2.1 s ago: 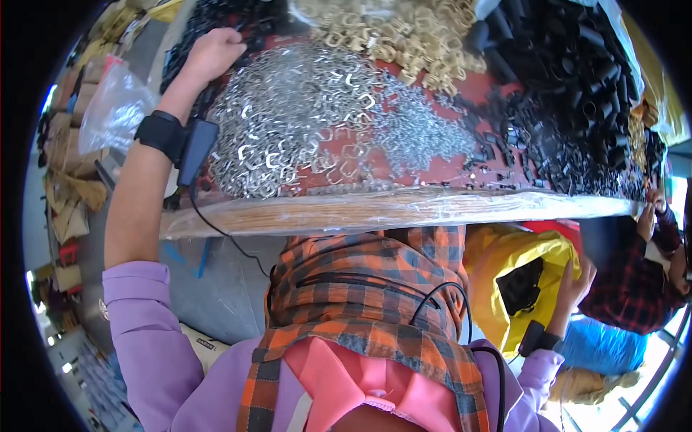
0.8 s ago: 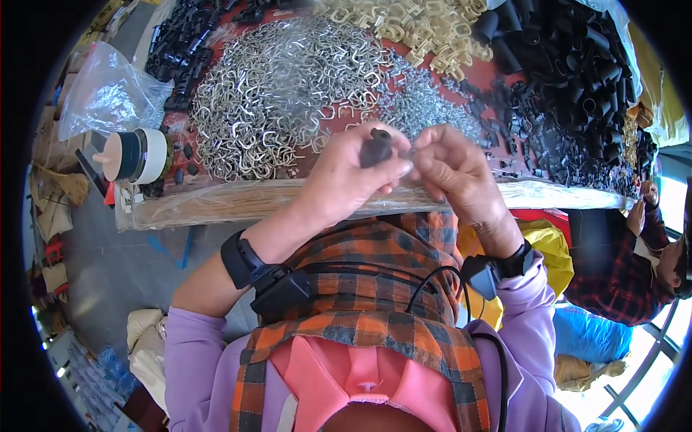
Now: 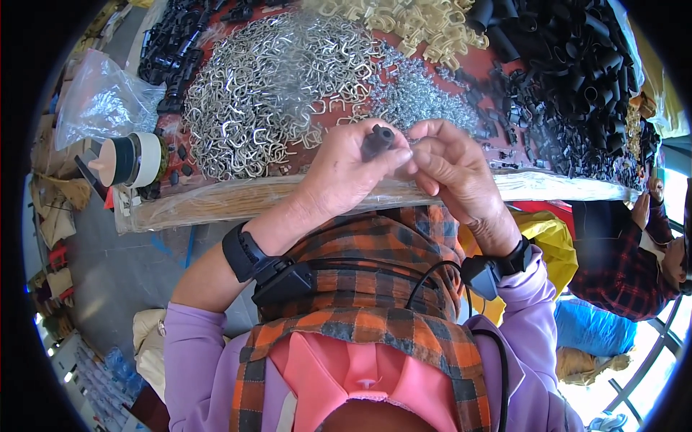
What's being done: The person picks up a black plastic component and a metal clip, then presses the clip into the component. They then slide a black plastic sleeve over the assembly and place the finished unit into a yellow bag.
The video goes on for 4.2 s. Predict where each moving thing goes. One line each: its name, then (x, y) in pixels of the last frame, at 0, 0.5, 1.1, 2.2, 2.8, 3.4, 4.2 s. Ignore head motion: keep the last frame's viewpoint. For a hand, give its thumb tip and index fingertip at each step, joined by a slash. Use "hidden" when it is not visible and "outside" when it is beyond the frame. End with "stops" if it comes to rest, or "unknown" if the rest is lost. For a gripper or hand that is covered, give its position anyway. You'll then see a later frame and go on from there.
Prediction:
black plastic component: (377, 141) (376, 138) (375, 134) (368, 128) (373, 135) (378, 140) (391, 170)
small metal spring: (414, 144) (415, 143) (417, 143) (408, 135) (409, 144) (407, 157) hidden
right hand: (419, 151)/(411, 132) (409, 154)/(414, 130) (419, 155)/(425, 129) (417, 134)/(418, 125) (417, 137)/(416, 132) (418, 161)/(420, 158) (403, 187)/(401, 181)

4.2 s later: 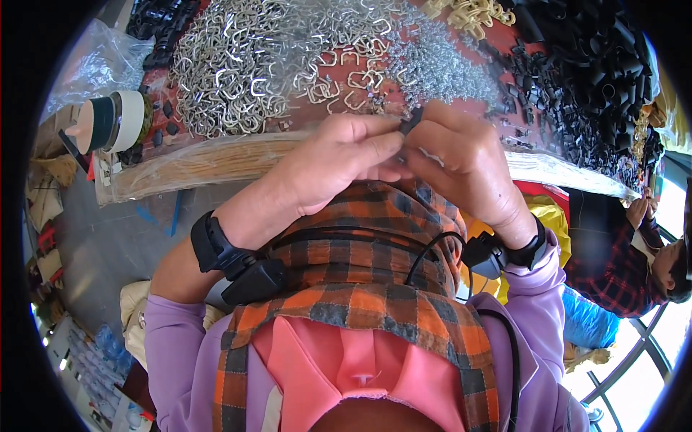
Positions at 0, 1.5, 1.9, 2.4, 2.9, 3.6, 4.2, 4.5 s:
black plastic component: (408, 132) (342, 76) (349, 77) (377, 108) (377, 120) (378, 112) (385, 122) (389, 122)
U-shaped metal clip: hidden hidden (375, 89) (392, 109) hidden hidden hidden hidden
left hand: (401, 133)/(418, 135) (324, 77)/(348, 75) (326, 76)/(358, 80) (355, 108)/(385, 108) (360, 123)/(385, 123) (364, 120)/(384, 119) (366, 128)/(385, 127) (373, 128)/(391, 124)
right hand: (419, 152)/(419, 145) (379, 95)/(378, 86) (394, 97)/(396, 90) (404, 111)/(415, 112) (393, 132)/(405, 133) (484, 32)/(491, 30) (530, 114)/(532, 121) (529, 112)/(530, 113)

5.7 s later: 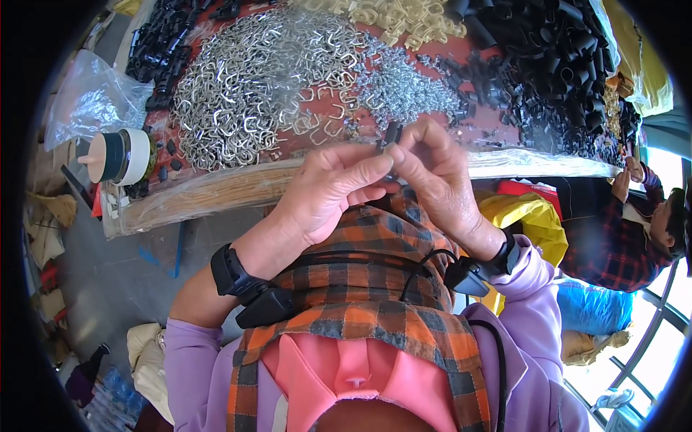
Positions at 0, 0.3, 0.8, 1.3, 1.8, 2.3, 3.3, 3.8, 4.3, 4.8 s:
black plastic component: (390, 146) (380, 143) (372, 148) (380, 145) (392, 141) (403, 155) (379, 149) (390, 172) hidden hidden
beige plastic clip: (390, 154) (381, 148) (374, 154) (380, 151) (391, 148) (387, 150) (379, 155) (386, 164) hidden hidden
black plastic sleeve: hidden hidden hidden hidden hidden hidden (540, 57) (423, 172) (408, 169) (422, 216)
left hand: (381, 157)/(392, 156) (373, 146)/(384, 150) (365, 154)/(375, 154) (367, 155)/(380, 149) (382, 155)/(393, 150) (387, 162)/(402, 160) (370, 152)/(380, 145) (389, 165)/(395, 160) (391, 163)/(393, 156) (407, 183)/(410, 161)
right hand: (396, 153)/(401, 153) (474, 107)/(478, 96) (458, 116)/(452, 112) (395, 167)/(390, 152) (404, 160)/(401, 140) (404, 173)/(404, 147) (560, 70)/(557, 62) (416, 164)/(406, 155) (410, 135)/(393, 146) (413, 264)/(386, 168)

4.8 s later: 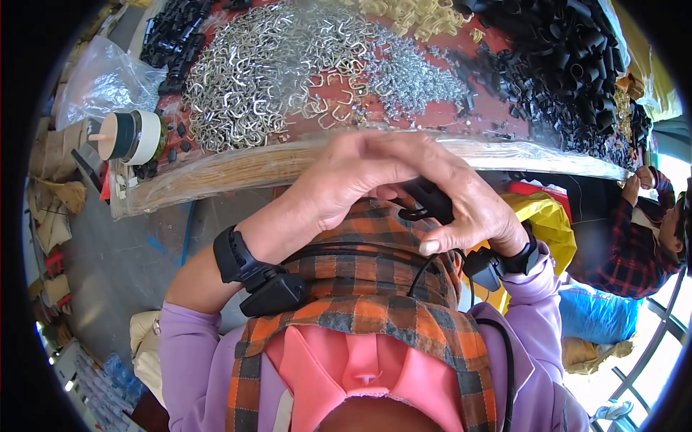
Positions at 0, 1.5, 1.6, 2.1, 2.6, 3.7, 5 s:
black plastic sleeve: (429, 199) (448, 220) (446, 222) (463, 220) hidden hidden hidden
beige plastic clip: hidden hidden hidden hidden (429, 31) (365, 76) hidden
left hand: (416, 164)/(419, 146) (489, 123)/(484, 122) (486, 123)/(482, 119) (499, 139)/(494, 124) (427, 31)/(438, 14) (375, 75)/(376, 55) (397, 113)/(404, 96)
right hand: (418, 246)/(394, 148) (479, 216)/(427, 196) (474, 222)/(424, 196) (489, 225)/(449, 200) (523, 245)/(535, 229) (464, 112)/(466, 106) (454, 111)/(456, 104)

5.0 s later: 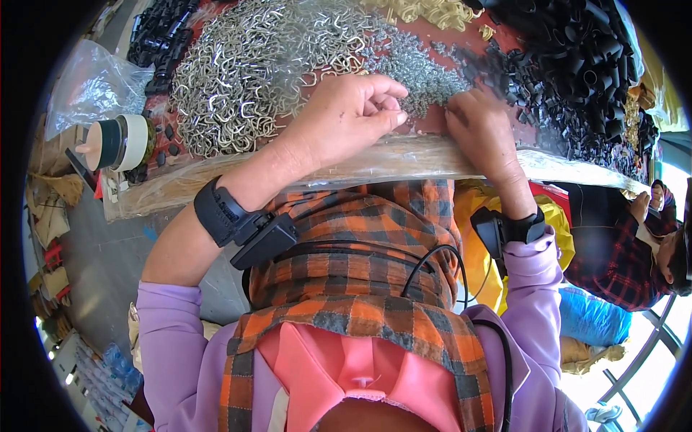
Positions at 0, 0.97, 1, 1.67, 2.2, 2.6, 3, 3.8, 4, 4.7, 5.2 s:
black plastic component: hidden hidden hidden hidden hidden outside (372, 79) (409, 137) (410, 139) (352, 139) (296, 141)
left hand: (394, 117)/(402, 97) (421, 104)/(421, 106) (422, 102)/(421, 105) (429, 106)/(429, 116) outside outside (383, 108)/(383, 83) (395, 136)/(407, 136) (399, 152)/(410, 145) (329, 146)/(353, 140) (279, 150)/(299, 148)
right hand: (456, 113)/(458, 105) (431, 109)/(427, 108) (431, 108)/(426, 107) (440, 127)/(441, 113) (468, 129)/(470, 129) (471, 130)/(473, 128) (445, 137)/(445, 132) (416, 158)/(413, 152) (417, 163)/(416, 158) (393, 142)/(388, 133) (357, 100)/(353, 95)

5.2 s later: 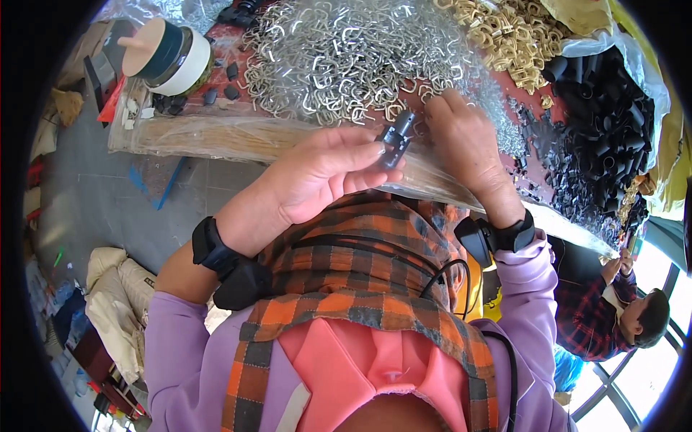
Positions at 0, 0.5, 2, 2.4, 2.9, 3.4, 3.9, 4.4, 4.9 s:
beige plastic clip: (441, 89) (441, 89) (441, 89) (441, 89) (448, 97) (482, 153) (493, 171) (486, 169) (491, 172)
black plastic component: (395, 140) (426, 106) (445, 149) (445, 158) (433, 113) (466, 123) (489, 149) (487, 151) (489, 167)
left hand: (377, 143)/(392, 147) (412, 115)/(422, 110) (426, 148)/(441, 145) (432, 160)/(444, 164) (422, 119)/(432, 122) (458, 126)/(465, 133) (465, 153)/(478, 160) (467, 153)/(476, 156) (476, 164)/(484, 169)
right hand: (434, 119)/(435, 113) (437, 133)/(437, 120) (465, 162)/(471, 155) (460, 176)/(463, 168) (462, 102)/(462, 93) (486, 150)/(488, 143) (485, 175)/(501, 161) (477, 175)/(496, 169) (494, 172)/(497, 167)

